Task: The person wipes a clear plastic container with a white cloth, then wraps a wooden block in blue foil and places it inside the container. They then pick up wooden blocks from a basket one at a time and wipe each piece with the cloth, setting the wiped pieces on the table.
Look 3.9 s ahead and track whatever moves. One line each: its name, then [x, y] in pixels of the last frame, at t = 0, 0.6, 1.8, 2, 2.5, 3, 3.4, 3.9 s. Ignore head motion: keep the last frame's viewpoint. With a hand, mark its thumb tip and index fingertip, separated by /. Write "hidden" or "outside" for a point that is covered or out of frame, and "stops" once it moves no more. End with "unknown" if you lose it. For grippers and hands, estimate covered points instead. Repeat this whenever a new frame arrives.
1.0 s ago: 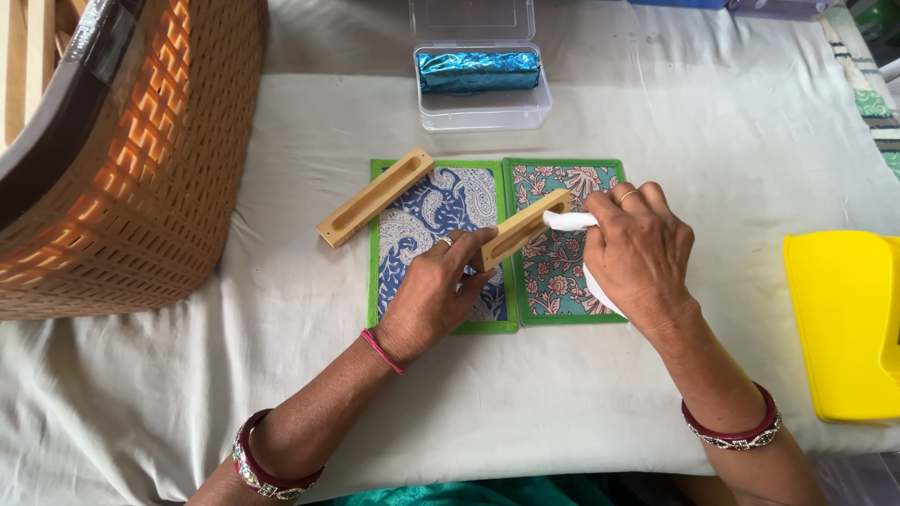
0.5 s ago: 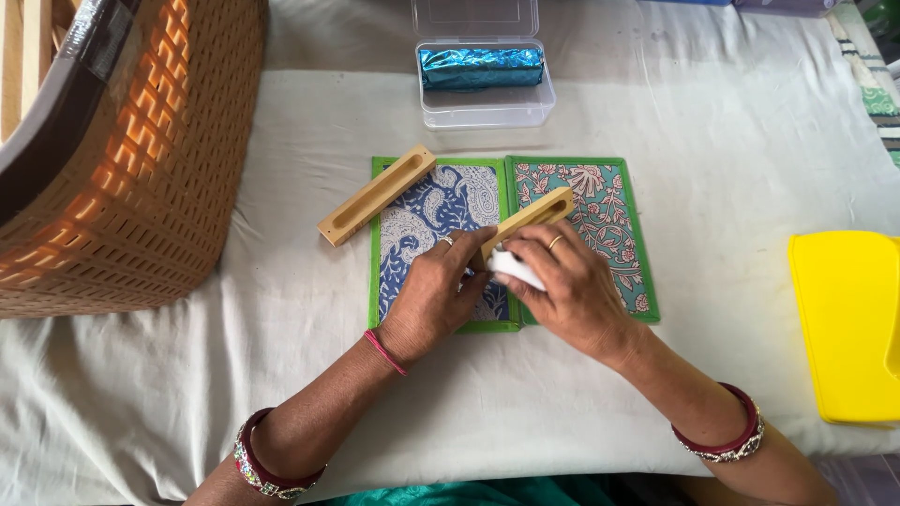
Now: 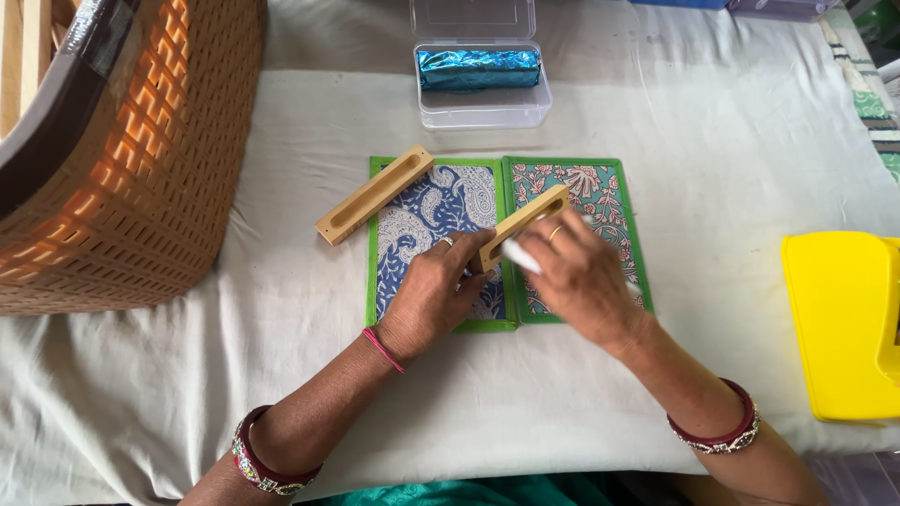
grooved wooden block: [522, 225] [519, 227] [509, 220] [516, 214] [508, 223] [499, 223] [488, 209] [520, 223]
white cloth: [523, 257] [572, 267] [520, 230] [504, 234] [516, 221] [563, 250] [515, 241] [561, 211]
left hand: [484, 281]/[492, 232] [482, 281]/[488, 233] [493, 261]/[473, 234] [482, 248]/[477, 243] [475, 243]/[477, 258] [450, 224]/[474, 262] [451, 228]/[469, 262] [474, 245]/[490, 275]
right hand: [527, 265]/[522, 238] [556, 226]/[562, 203] [536, 250]/[518, 212] [525, 258]/[501, 221] [537, 243]/[517, 210] [567, 216]/[552, 178] [518, 269]/[495, 251] [573, 214]/[551, 181]

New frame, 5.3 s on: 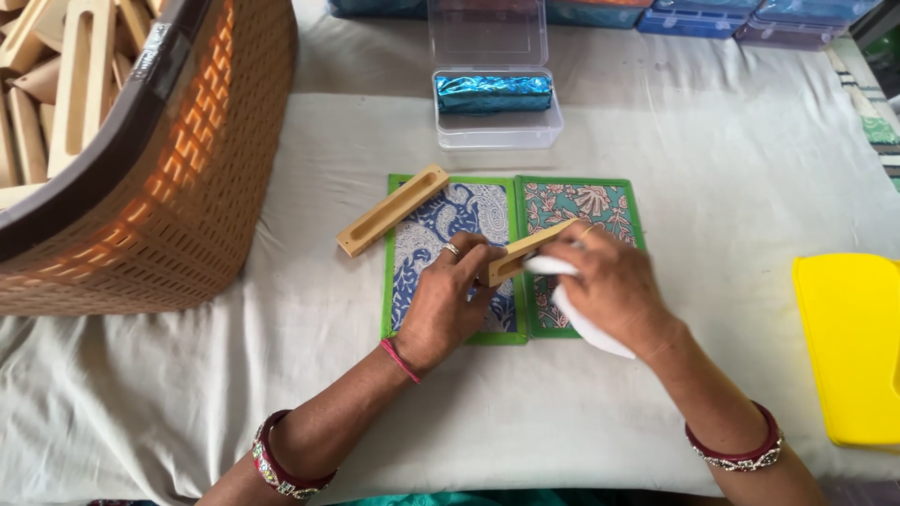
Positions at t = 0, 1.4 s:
grooved wooden block: [534, 249] [549, 233]
white cloth: [574, 298] [505, 239]
left hand: [485, 286]/[502, 254] [484, 279]/[484, 217]
right hand: [561, 273]/[546, 253] [501, 297]/[485, 253]

